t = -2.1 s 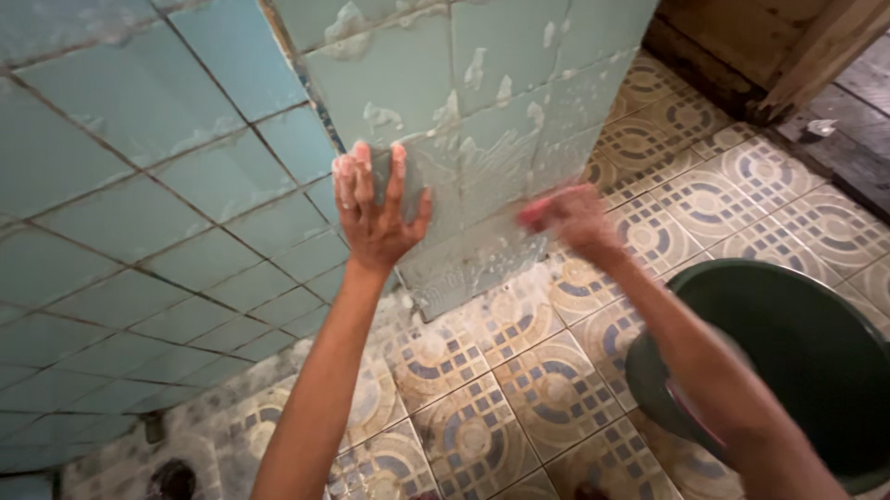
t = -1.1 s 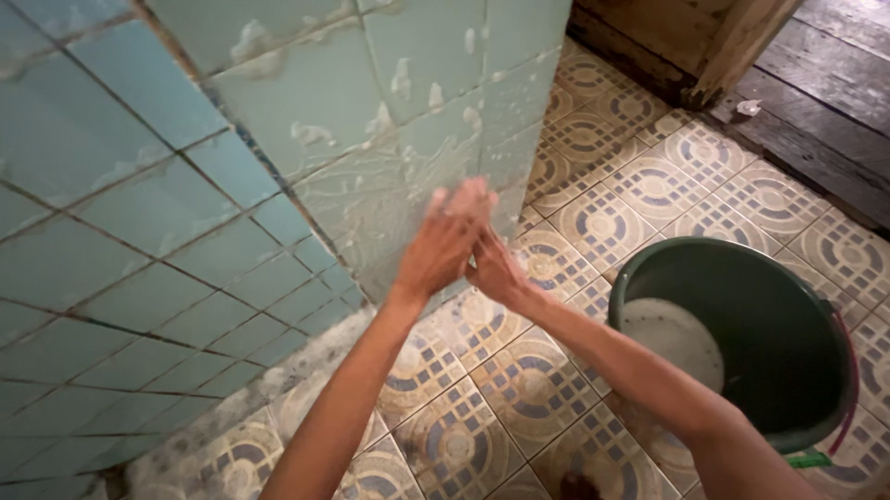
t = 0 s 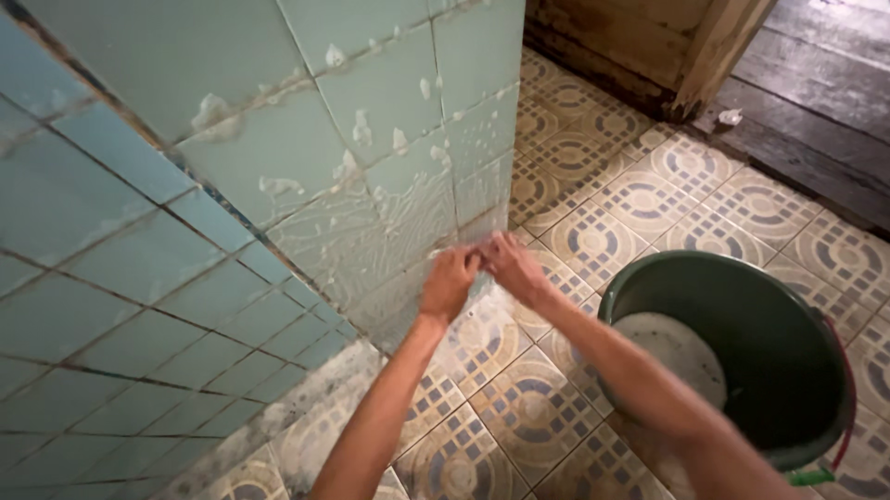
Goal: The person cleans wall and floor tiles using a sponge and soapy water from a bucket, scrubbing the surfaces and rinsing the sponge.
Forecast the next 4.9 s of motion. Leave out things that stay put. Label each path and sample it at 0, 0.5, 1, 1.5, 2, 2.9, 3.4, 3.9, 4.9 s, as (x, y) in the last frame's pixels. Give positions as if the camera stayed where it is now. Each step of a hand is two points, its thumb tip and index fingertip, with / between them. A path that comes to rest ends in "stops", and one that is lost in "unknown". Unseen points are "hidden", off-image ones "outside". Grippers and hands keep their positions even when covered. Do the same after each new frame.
red scrubbing sponge: (473, 256) (470, 149) (462, 241) (348, 309) (494, 214) (372, 284) (511, 179) (483, 258) (503, 179)
left hand: (470, 269)/(474, 255) (450, 187)/(455, 157) (448, 261)/(450, 241) (342, 336)/(339, 316) (479, 231)/(486, 212) (362, 306)/(365, 284) (485, 197)/(497, 167) (471, 268)/(483, 249) (476, 216)/(499, 185)
right hand: (484, 266)/(478, 245) (473, 167)/(478, 132) (471, 257)/(465, 233) (373, 313)/(348, 300) (489, 230)/(491, 206) (384, 294)/(372, 272) (511, 202)/(519, 163) (551, 172)/(548, 157) (576, 183)/(520, 181)

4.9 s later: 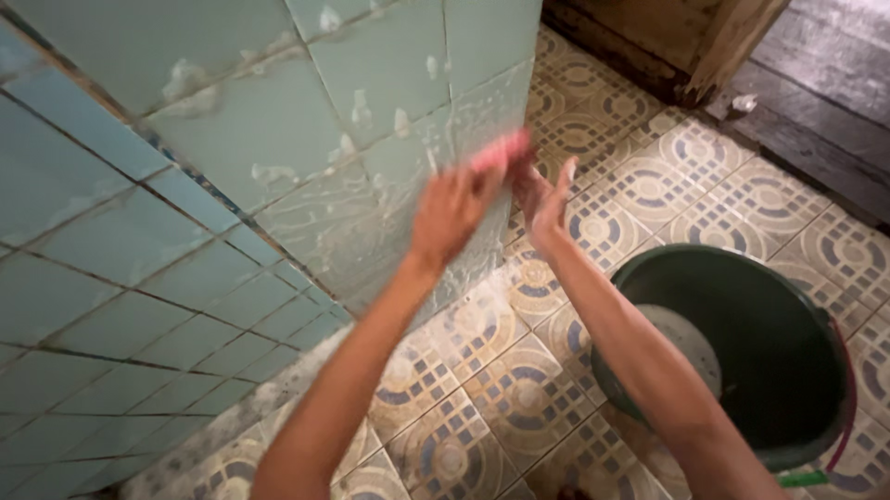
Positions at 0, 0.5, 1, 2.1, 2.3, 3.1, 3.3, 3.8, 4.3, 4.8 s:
red scrubbing sponge: (498, 157) (494, 159) (470, 235) (478, 222) (476, 205) (496, 183) (494, 201) (490, 181) (453, 222) (440, 234)
left hand: (469, 196)/(493, 163) (466, 194)/(487, 159) (464, 249)/(469, 232) (471, 247)/(469, 216) (460, 231)/(464, 207) (482, 211)/(504, 181) (481, 233)/(501, 206) (481, 210)/(500, 179) (437, 245)/(461, 220) (423, 258)/(449, 238)
right hand: (575, 162)/(517, 159) (587, 168)/(530, 162) (584, 173)/(539, 167) (584, 148)/(550, 152) (566, 150)/(538, 156) (529, 161)/(503, 163) (541, 148)/(503, 151) (572, 134)/(529, 134) stops

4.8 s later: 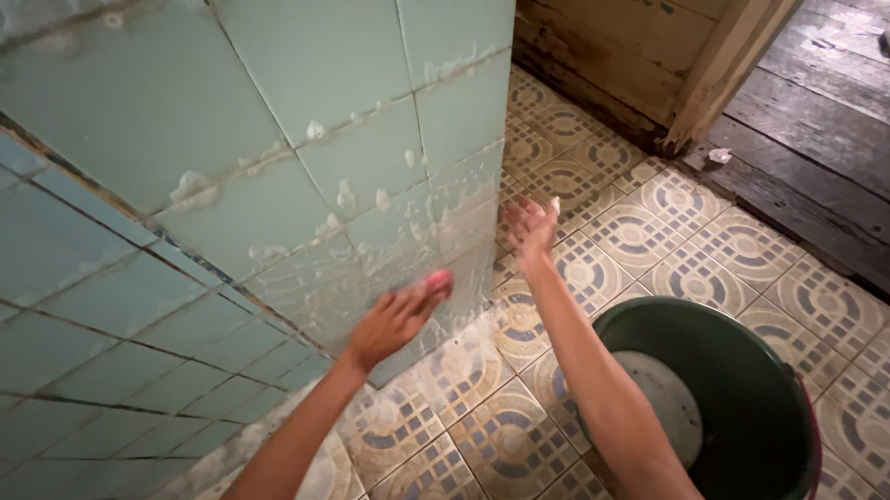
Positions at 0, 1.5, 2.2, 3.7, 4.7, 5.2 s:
red scrubbing sponge: (430, 287) (484, 194) (480, 237) (471, 276) (660, 319) (678, 392)
left hand: (413, 311)/(439, 292) (464, 219)/(496, 195) (465, 261)/(487, 238) (471, 286)/(461, 261) (492, 316)/(484, 307) (517, 364)/(507, 347)
right hand: (556, 199)/(518, 195) (584, 195)/(542, 189) (585, 196)/(547, 189) (516, 224)/(515, 222) (658, 287)/(670, 287) (647, 385)/(649, 382)

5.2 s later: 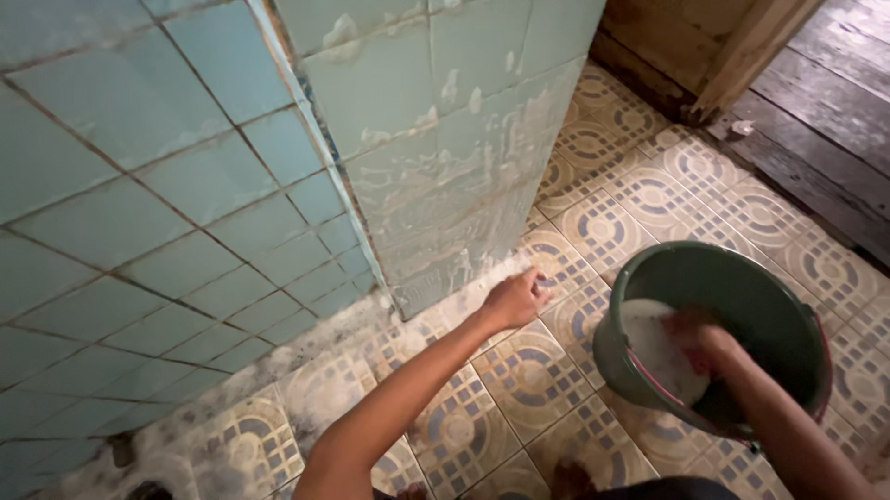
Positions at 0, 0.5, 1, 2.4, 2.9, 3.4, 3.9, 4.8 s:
red scrubbing sponge: (691, 340) (673, 315) (495, 257) (361, 202) (366, 176) (381, 247) (385, 266) (365, 200)
left hand: (552, 293)/(542, 280) (537, 307)/(531, 290) (479, 261)/(475, 239) (365, 215)/(340, 190) (365, 189)/(347, 176) (374, 236)/(372, 239) (386, 259)/(374, 253) (377, 206)/(349, 182)
right hand: (663, 332)/(664, 330) (657, 301)/(665, 296) (502, 270)/(500, 224) (385, 171)/(425, 85) (380, 161)/(416, 77) (376, 163)/(411, 80) (380, 160)/(415, 79) (385, 153)/(424, 71)

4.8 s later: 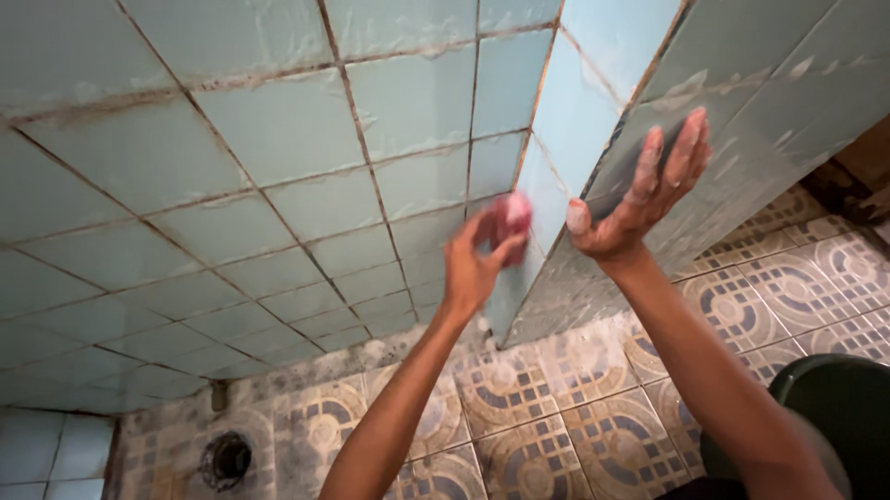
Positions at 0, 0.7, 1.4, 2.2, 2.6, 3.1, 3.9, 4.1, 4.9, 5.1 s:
red scrubbing sponge: (509, 229) (521, 237) (386, 283) (381, 317) (394, 345) (434, 348) (421, 145) outside outside outside
left hand: (521, 239)/(498, 208) (526, 246)/(503, 215) (391, 295)/(375, 284) (252, 484)/outside (268, 465)/(239, 476) (252, 422)/(227, 420) (409, 251)/(365, 135) outside outside outside
right hand: (576, 199)/(657, 133) (574, 200)/(647, 141) (387, 310)/(373, 247) (380, 332)/(380, 285) (390, 356)/(393, 314) (431, 360)/(441, 316) (417, 140)/(465, 105) outside outside outside

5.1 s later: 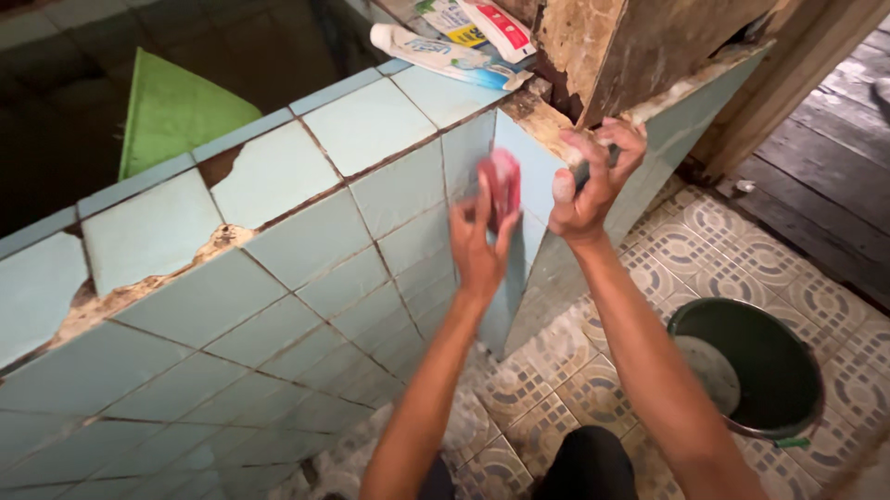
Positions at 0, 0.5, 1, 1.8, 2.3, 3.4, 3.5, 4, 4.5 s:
red scrubbing sponge: (499, 189) (505, 150) (495, 208) (536, 160) (522, 162) (680, 328) (678, 335) (633, 322) (607, 335)
dark green bucket: (741, 368) (741, 368) (741, 368) (741, 368) (741, 368) (701, 358) (699, 361) (678, 360) (605, 350)
left hand: (516, 217)/(482, 177) (515, 181)/(482, 138) (508, 231)/(481, 196) (543, 206)/(517, 168) (527, 204)/(498, 171) (678, 340)/(674, 314) (675, 349)/(675, 319) (629, 336)/(626, 303) (604, 348)/(600, 316)
right hand: (558, 173)/(568, 135) (563, 170)/(572, 134) (570, 174)/(575, 136) (585, 178)/(575, 142) (551, 181)/(558, 145) (715, 395)/(720, 418) (714, 403)/(719, 422) (706, 405)/(713, 414) (654, 377)/(666, 373)

